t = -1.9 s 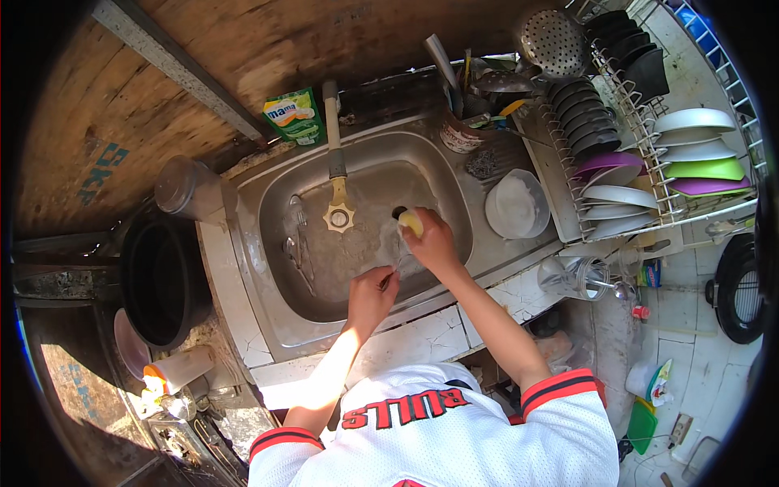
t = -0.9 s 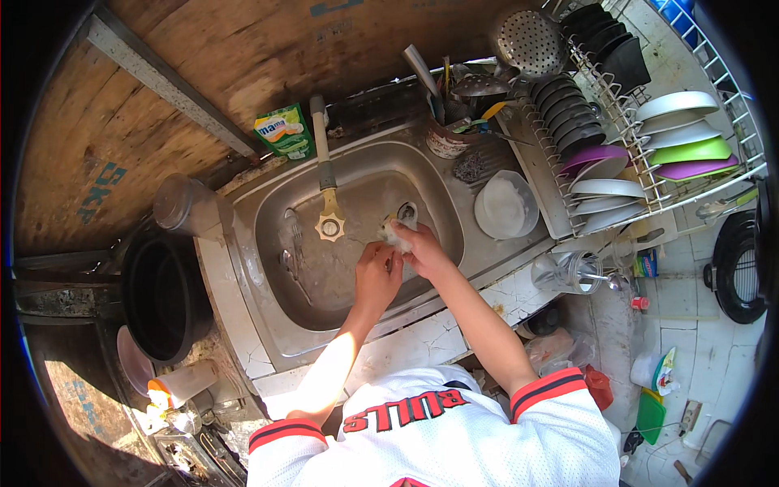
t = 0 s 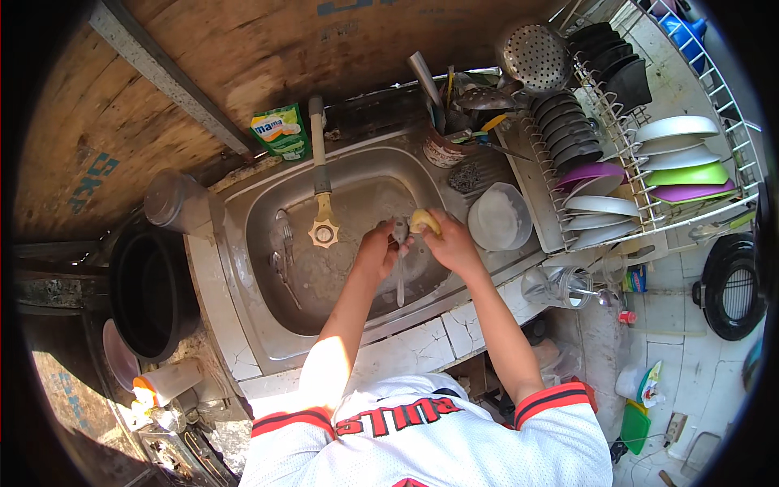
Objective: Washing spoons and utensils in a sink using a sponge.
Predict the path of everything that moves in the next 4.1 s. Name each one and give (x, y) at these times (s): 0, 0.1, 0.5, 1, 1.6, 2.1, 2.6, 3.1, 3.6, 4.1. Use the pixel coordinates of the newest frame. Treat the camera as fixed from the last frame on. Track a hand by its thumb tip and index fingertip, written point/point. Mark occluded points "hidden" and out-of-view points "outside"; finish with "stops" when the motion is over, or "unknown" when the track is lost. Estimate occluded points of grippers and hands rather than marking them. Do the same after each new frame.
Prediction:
yellow sponge: (424, 222) (409, 226) (427, 227) (404, 250) (502, 207) (503, 215) stops
metal spoon: (400, 258) (399, 267) (392, 275) (398, 282) (364, 273) (330, 287) (332, 264) (374, 222) (311, 268) (334, 251)
left hand: (393, 221)/(399, 225) (392, 225)/(401, 225) (404, 247)/(412, 235) (397, 257)/(401, 241) (364, 259)/(367, 253) (332, 264)/(335, 260) (327, 266)/(332, 266) (357, 244)/(361, 242) (304, 289)/(300, 288) (331, 262)/(329, 261)
right hand: (424, 228)/(426, 215) (410, 230)/(411, 211) (428, 234)/(426, 215) (411, 253)/(402, 240) (499, 214)/(503, 197) (325, 247)/(324, 239) (337, 229)/(335, 225) (388, 201)/(387, 200) (322, 237)/(325, 236) (351, 200)/(346, 210)

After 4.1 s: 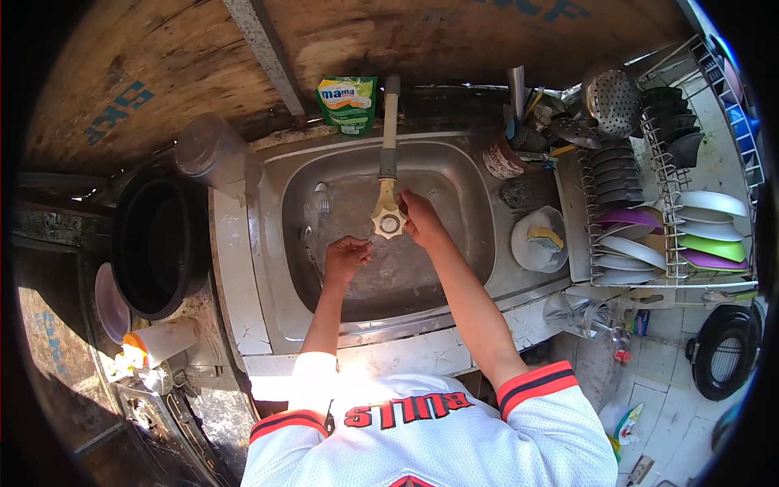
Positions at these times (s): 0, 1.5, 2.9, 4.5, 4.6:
metal spoon: (375, 236) (483, 219) (630, 325) hidden hidden
left hand: (370, 247)/(368, 245) (357, 252)/(353, 245) (328, 255)/(326, 250) (325, 246)/(323, 247) (325, 244)/(323, 245)
right hand: (404, 189)/(395, 197) (501, 212)/(498, 206) (649, 327)/(652, 322) (587, 274)/(586, 266) (576, 267)/(575, 258)

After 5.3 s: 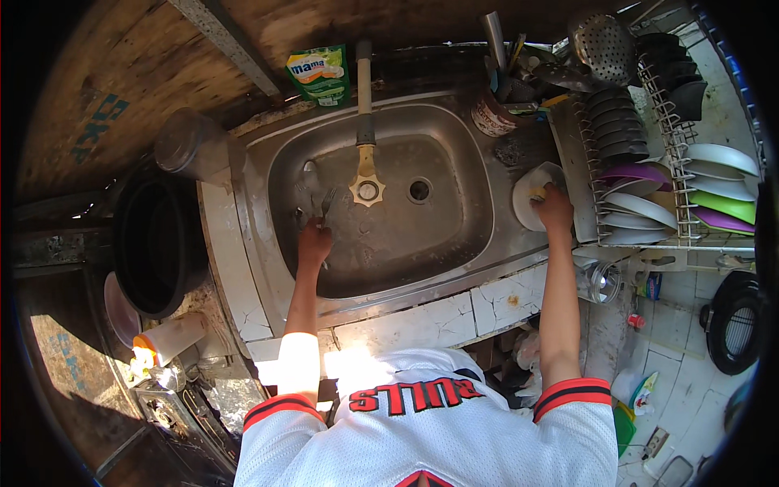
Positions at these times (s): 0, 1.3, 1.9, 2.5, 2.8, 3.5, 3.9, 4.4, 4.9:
yellow sponge: (539, 192) (482, 197) (453, 208) (442, 219) (452, 207) (478, 199) (493, 171) (551, 212) (551, 212)
metal fork: (325, 219) (459, 232) (441, 225) (453, 214) (467, 221) (455, 227) (432, 238) (369, 239) (351, 217)
left hand: (330, 226)/(326, 219) (430, 240)/(437, 245) (417, 237)/(417, 223) (428, 232)/(425, 219) (440, 205)/(440, 202) (450, 195)/(456, 198) (431, 221)/(437, 220) (373, 218)/(376, 217) (356, 221)/(359, 219)
right hand: (538, 208)/(551, 191) (482, 210)/(480, 193) (449, 214)/(450, 197) (450, 198)/(442, 192) (455, 193)/(446, 194) (474, 204)/(474, 198) (496, 175)/(498, 165) (424, 202)/(434, 188) (356, 193)/(349, 190)

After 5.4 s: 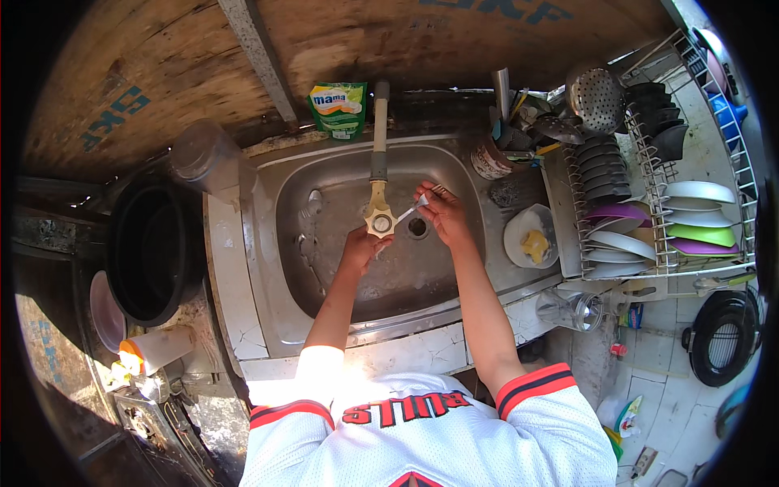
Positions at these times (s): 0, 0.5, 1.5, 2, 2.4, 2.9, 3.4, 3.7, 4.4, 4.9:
metal fork: (410, 211) (406, 227) (402, 214) (386, 241) (339, 255) (364, 240) (459, 215) (556, 251) hidden hidden
metal spoon: (309, 262) (309, 262) (309, 262) (309, 262) (309, 262) (309, 262) (309, 262) (309, 262) (313, 250) (344, 264)
left hand: (385, 234)/(387, 227) (383, 253)/(385, 246) (357, 207)/(364, 200) (349, 234)/(363, 234) (325, 282)/(332, 286) (352, 250)/(353, 248) (365, 253)/(365, 246) (327, 260)/(325, 248) (315, 262)/(305, 251) (337, 264)/(340, 265)
right hand: (428, 193)/(423, 186) (419, 209)/(420, 202) (432, 204)/(425, 201) (416, 228)/(413, 228) (355, 222)/(354, 225) (391, 213)/(390, 211) (480, 216)/(478, 206) (583, 260)/(587, 251) (625, 313)/(629, 304) (541, 231)/(551, 219)

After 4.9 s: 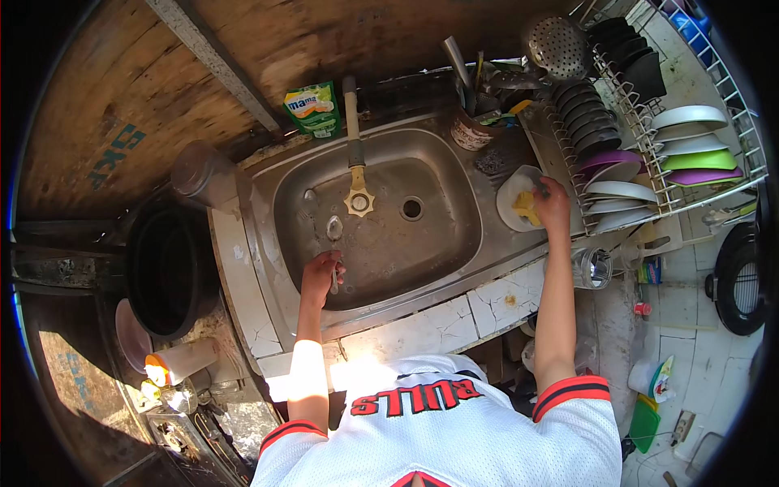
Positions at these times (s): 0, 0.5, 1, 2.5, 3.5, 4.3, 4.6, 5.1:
yellow sponge: (526, 205) (521, 202) (430, 206) (418, 227) (472, 204) (476, 193) (529, 185) (524, 197)
metal spoon: (335, 250) (391, 239) (427, 234) (420, 222) (436, 220) (418, 229) (377, 238) (340, 253)
left hand: (336, 255)/(340, 256) (382, 257)/(391, 250) (417, 245)/(424, 236) (413, 240)/(411, 228) (421, 185)/(429, 189) (417, 218)/(421, 208) (379, 230)/(375, 224) (350, 244)/(352, 242)
right hand: (534, 192)/(543, 178) (518, 213)/(523, 190) (431, 229)/(419, 209) (426, 202)/(417, 205) (465, 201)/(461, 198) (470, 200)/(463, 183) (527, 186)/(530, 173) (343, 207)/(337, 211)

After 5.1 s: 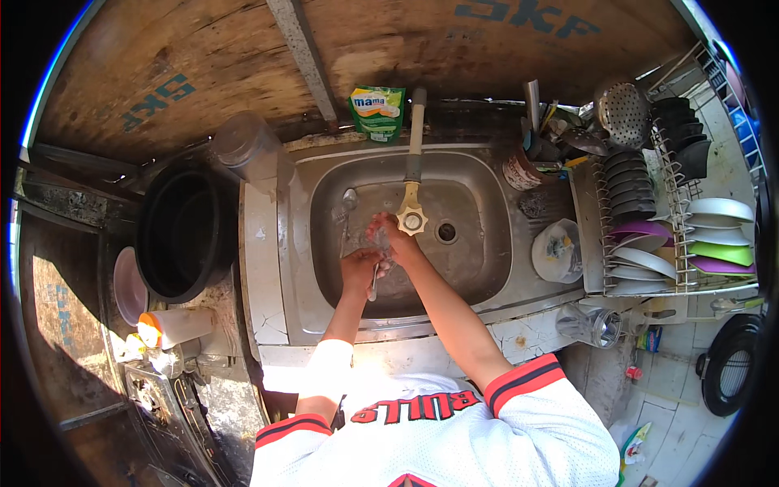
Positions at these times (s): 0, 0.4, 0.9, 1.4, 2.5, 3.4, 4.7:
metal spoon: (376, 265) (382, 253) (432, 226) (413, 251) (363, 258) (390, 246) (635, 301)
left hand: (378, 254)/(380, 252) (385, 244)/(388, 242) (407, 237)/(405, 231) (398, 210)/(404, 205) (362, 269)/(361, 269) (383, 257)/(382, 249) (346, 255)/(338, 251)
right hand: (379, 215)/(372, 218) (397, 224)/(397, 217) (462, 207)/(463, 202) (437, 227)/(436, 222) (379, 224)/(376, 227) (398, 226)/(394, 223) (655, 299)/(657, 295)

